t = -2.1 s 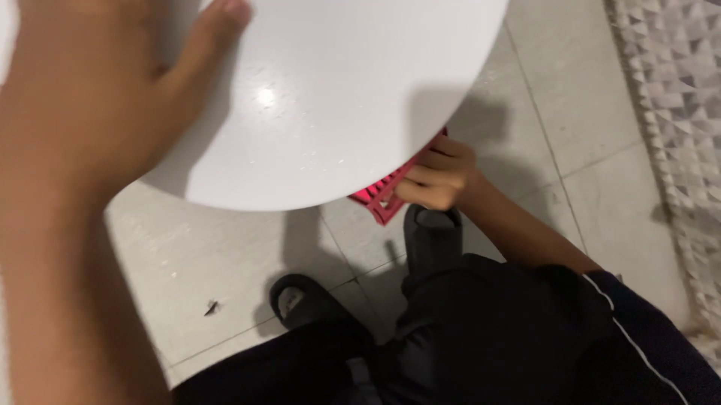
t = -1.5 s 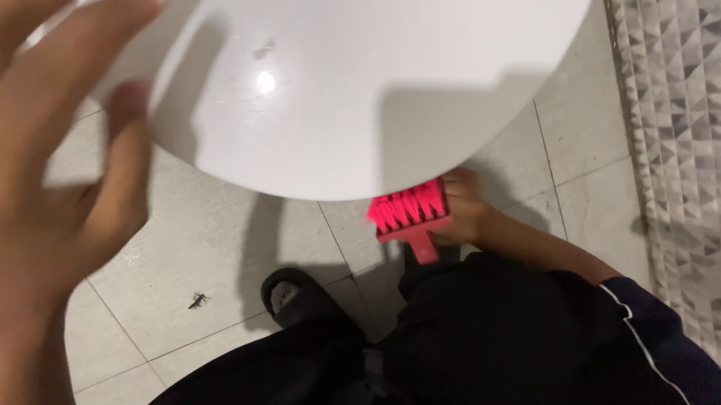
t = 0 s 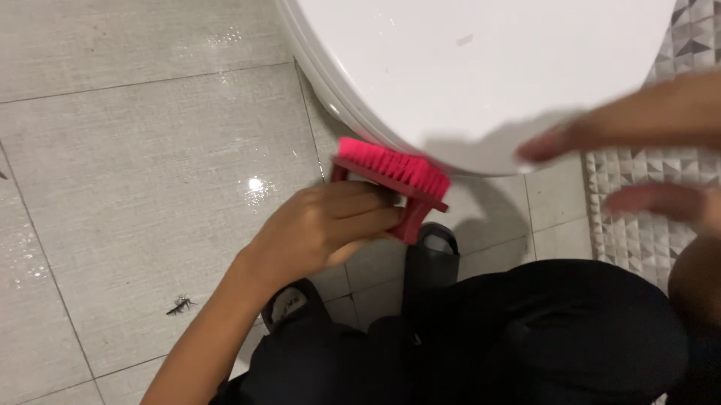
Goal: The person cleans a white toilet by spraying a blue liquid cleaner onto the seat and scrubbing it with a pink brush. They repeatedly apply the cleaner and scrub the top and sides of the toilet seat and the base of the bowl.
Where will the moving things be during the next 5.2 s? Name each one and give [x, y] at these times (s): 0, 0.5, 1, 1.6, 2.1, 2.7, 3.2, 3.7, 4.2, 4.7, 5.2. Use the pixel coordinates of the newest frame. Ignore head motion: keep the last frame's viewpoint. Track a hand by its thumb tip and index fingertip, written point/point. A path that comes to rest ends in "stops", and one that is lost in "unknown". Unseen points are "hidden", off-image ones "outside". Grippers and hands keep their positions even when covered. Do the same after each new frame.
pink scrub brush: [391, 182] [332, 136] [361, 97] [416, 132] [388, 109] [338, 72] [344, 27] outside hidden hidden hidden
left hand: [399, 237]/[407, 223] [367, 175]/[375, 168] [379, 149]/[362, 149] [419, 160]/[430, 131] [398, 131]/[377, 144] [342, 78]/[353, 85] [339, 28]/[336, 52] outside unknown
right hand: [565, 203]/[515, 157] [508, 84]/[490, 46] [489, 86]/[483, 72] [504, 60]/[501, 53] [525, 73]/[521, 70] outside outside unknown

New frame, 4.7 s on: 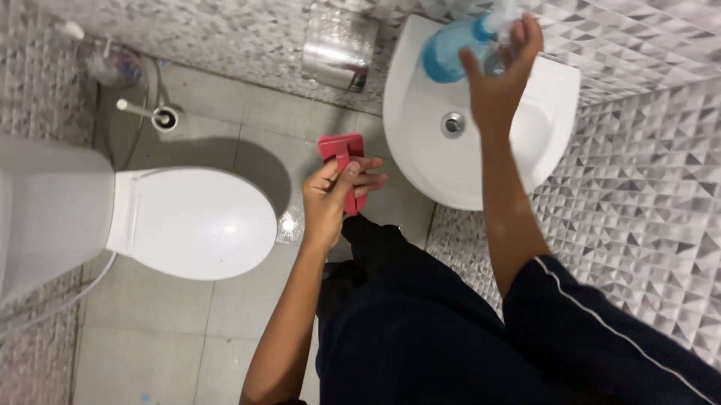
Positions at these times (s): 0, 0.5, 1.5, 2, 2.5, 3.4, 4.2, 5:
pink scrub brush: [345, 169] [237, 343] outside outside [268, 343] [284, 317] outside [201, 278]
blue spray bottle: [462, 47] [375, 154] [271, 312] [257, 348] [322, 238] [539, 23] hidden hidden
left hand: [352, 164]/[369, 162] [242, 335]/[253, 322] outside outside [277, 336]/[285, 327] [300, 308]/[297, 321] outside [189, 280]/[190, 276]
right hand: [465, 50]/[530, 20] [371, 148]/[355, 124] [203, 319]/[220, 314] [196, 378]/[205, 361] [298, 227]/[294, 205] outside [371, 175]/[397, 157] [205, 285]/[183, 283]

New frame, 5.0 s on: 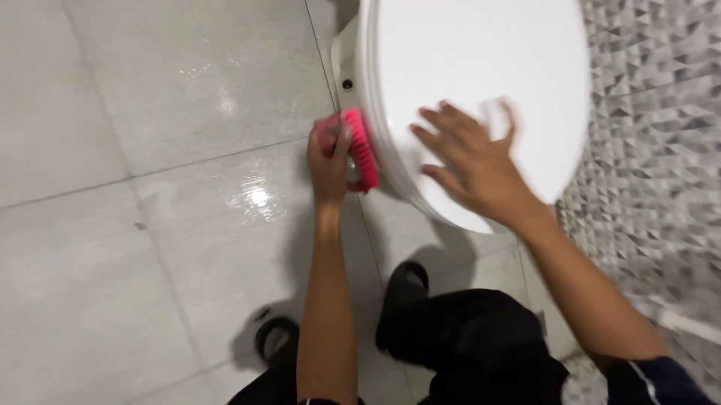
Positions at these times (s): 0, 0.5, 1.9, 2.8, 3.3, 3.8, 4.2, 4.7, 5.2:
pink scrub brush: [353, 150] [356, 132] [357, 116] [371, 148] [405, 141] [419, 163] [417, 170] [353, 140] [368, 132]
left hand: [346, 130]/[341, 126] [351, 110]/[350, 111] [346, 88]/[345, 95] [365, 137]/[369, 133] [420, 155]/[409, 146] [459, 136]/[460, 139] [468, 143]/[466, 145] [344, 118]/[341, 121] [355, 116]/[365, 120]
right hand: [423, 174]/[414, 129] [417, 186]/[408, 154] [400, 164]/[392, 139] [453, 121]/[450, 114] [501, 150]/[486, 128] unknown

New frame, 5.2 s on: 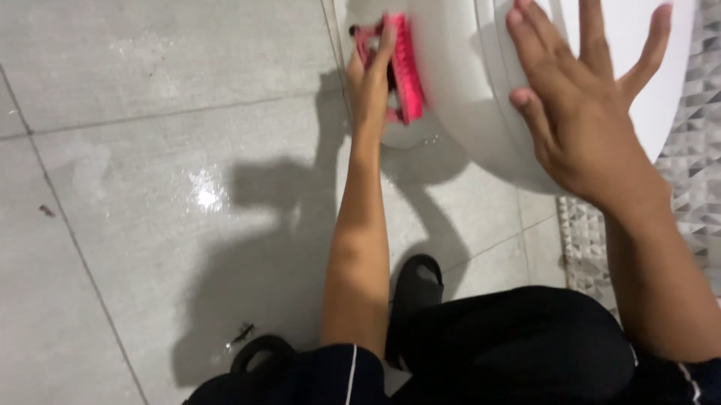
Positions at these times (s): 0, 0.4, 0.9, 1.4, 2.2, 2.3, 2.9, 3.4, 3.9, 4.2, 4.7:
pink scrub brush: [395, 70] [393, 78] [395, 75] [395, 97] [386, 86] [390, 70] [367, 80] [370, 109] [381, 101] [394, 103] [365, 89]
left hand: [388, 36]/[389, 54] [398, 51]/[393, 61] [396, 57]/[383, 57] [394, 68]/[393, 76] [389, 61]/[375, 63] [390, 45]/[374, 50] [372, 56]/[360, 58] [368, 85]/[360, 83] [393, 96]/[380, 87] [405, 104]/[391, 103] [368, 62]/[351, 56]
right hand: [512, 79]/[515, 8] [502, 91]/[503, 16] [506, 82]/[506, 11] [495, 77]/[491, 1] [506, 70]/outside [500, 69]/outside [486, 100]/[482, 17] [482, 81]/outside [477, 72]/outside [488, 58]/outside [491, 74]/[487, 0]

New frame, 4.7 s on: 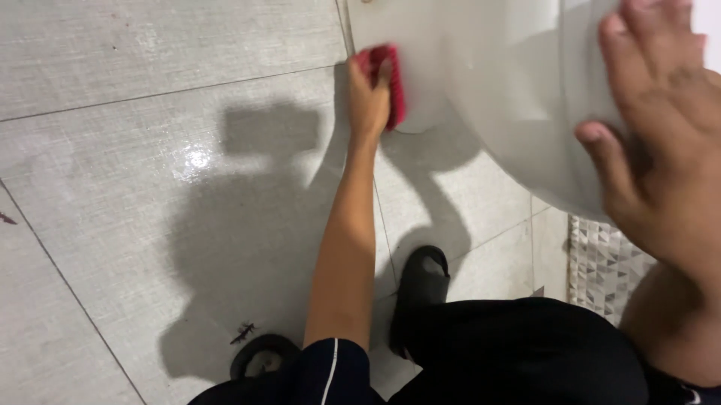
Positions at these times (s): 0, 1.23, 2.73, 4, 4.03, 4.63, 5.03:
pink scrub brush: [385, 84] [411, 66] [531, 264] hidden hidden hidden hidden
left hand: [392, 52]/[372, 42] [417, 42]/[395, 31] [565, 254]/[515, 234] unknown
right hand: [587, 118]/[621, 20] [603, 113]/[641, 7] unknown

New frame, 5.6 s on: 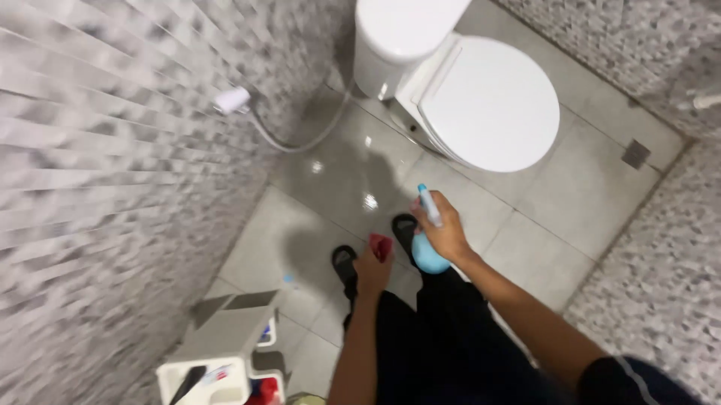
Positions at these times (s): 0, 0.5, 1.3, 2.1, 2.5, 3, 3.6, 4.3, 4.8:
pink scrub brush: [380, 249] [383, 171] [382, 140] [371, 140] [378, 135] [384, 126] [399, 107] [399, 100] [399, 119]
blue spray bottle: [430, 239] [413, 162] [412, 153] [421, 159] [399, 164] [383, 175] hidden hidden [372, 178]
left hand: [395, 251]/[380, 239] [391, 171]/[382, 168] [390, 141]/[381, 141] [374, 133]/[370, 138] [377, 129]/[374, 129] [391, 127]/[384, 128] [407, 105]/[399, 94] [404, 102]/[395, 93] [404, 108]/[399, 103]
right hand: [415, 207]/[418, 204] [409, 145]/[415, 149] [411, 132]/[417, 134] [423, 133]/[428, 140] [395, 162]/[397, 150] [382, 187]/[379, 166] [412, 152]/[413, 134] [414, 135]/[415, 118] [405, 135]/[403, 119]

